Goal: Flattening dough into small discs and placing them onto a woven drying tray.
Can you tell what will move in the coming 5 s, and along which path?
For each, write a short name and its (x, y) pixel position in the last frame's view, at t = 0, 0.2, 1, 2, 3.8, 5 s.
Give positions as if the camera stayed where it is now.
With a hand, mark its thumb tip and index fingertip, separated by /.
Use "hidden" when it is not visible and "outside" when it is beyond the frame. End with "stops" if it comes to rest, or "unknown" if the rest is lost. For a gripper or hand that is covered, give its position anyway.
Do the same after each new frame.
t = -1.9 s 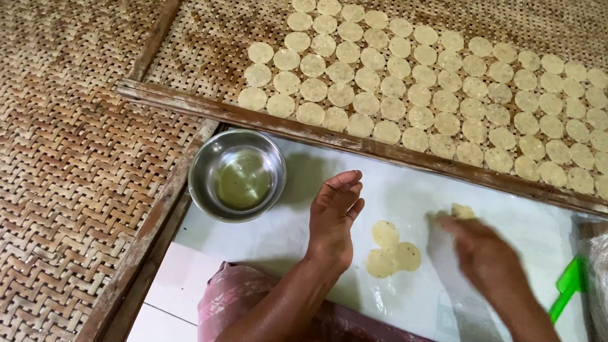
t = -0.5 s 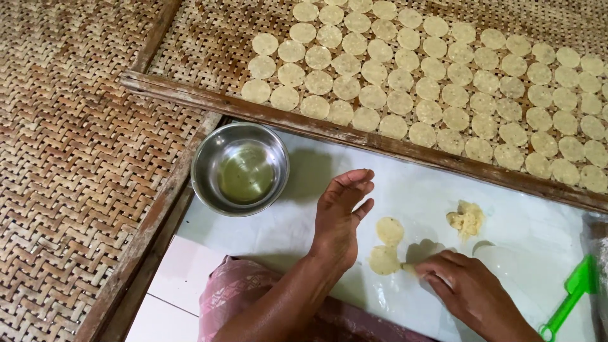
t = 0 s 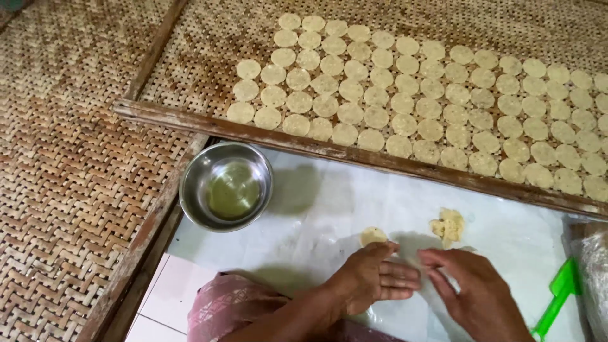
flat pale dough disc: (405, 265) (406, 257) (417, 264) (458, 241) (276, 66) (274, 73)
left hand: (389, 243)/(397, 247) (386, 238)/(392, 233) (393, 232)/(411, 228) (396, 237)/(408, 231) unknown
right hand: (429, 280)/(424, 260) (420, 286)/(407, 268) (443, 265)/(431, 245) (484, 235)/(472, 228) (304, 69)/(297, 63) (304, 71)/(301, 72)

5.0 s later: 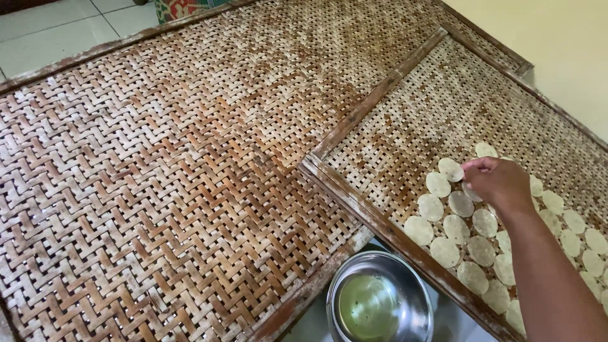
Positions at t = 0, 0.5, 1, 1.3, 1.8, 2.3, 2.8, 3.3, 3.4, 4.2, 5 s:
flat pale dough disc: (450, 170) (465, 166) stops
right hand: (471, 177)/(464, 174) (476, 182)/(475, 181) outside outside outside outside outside outside outside outside outside

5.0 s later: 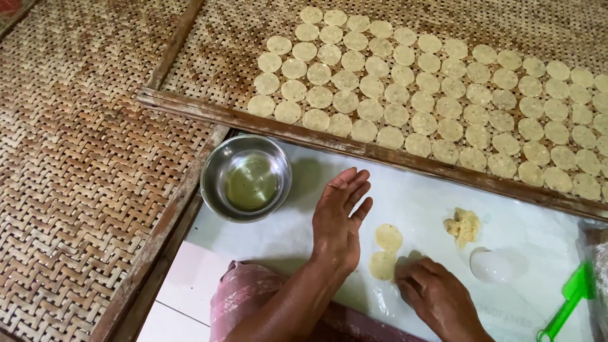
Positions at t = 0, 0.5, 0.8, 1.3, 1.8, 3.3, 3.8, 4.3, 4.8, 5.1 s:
flat pale dough disc: (389, 237) (389, 237) (389, 237) (389, 237) (389, 237) (392, 243) (427, 229) (425, 245) (415, 216) (416, 215)
left hand: (346, 185)/(353, 172) (347, 185)/(355, 174) (347, 187)/(354, 175) (346, 185)/(353, 174) (346, 187)/(354, 175) (351, 191)/(360, 181) (379, 210)/(389, 198) (399, 213)/(423, 217) (385, 204)/(403, 195) (383, 202)/(402, 194)
right hand: (401, 288)/(399, 279) (476, 237)/(480, 233) (475, 232)/(476, 221) (473, 234)/(465, 221) (410, 245)/(401, 234) (406, 247)/(401, 234) (443, 233)/(437, 224) (443, 242)/(433, 234) (453, 226)/(444, 203) (432, 232)/(432, 202)

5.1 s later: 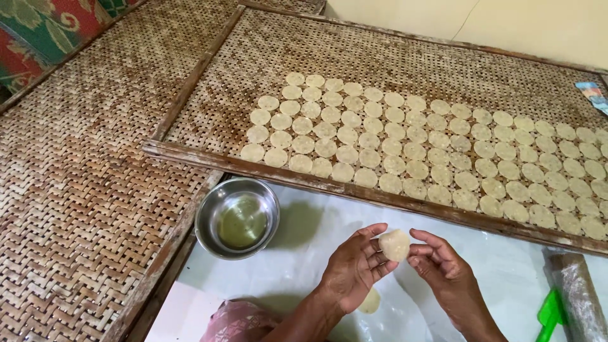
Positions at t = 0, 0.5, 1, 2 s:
flat pale dough disc: (394, 245) (388, 241) (386, 241) (406, 257)
left hand: (366, 235)/(383, 227) (362, 233)/(377, 224) (361, 235)/(375, 226) (381, 250)/(393, 240)
right hand: (413, 263)/(411, 234) (450, 257)/(442, 238) (450, 255)/(448, 252) (426, 261)/(424, 252)

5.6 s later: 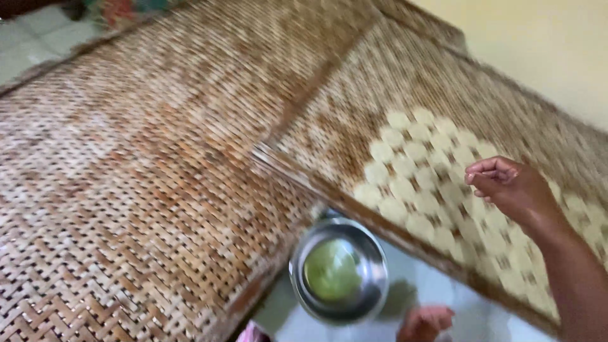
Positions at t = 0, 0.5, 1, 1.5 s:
left hand: (444, 328)/(439, 327) outside/(453, 334) outside outside
right hand: (472, 182)/(470, 180) outside outside outside

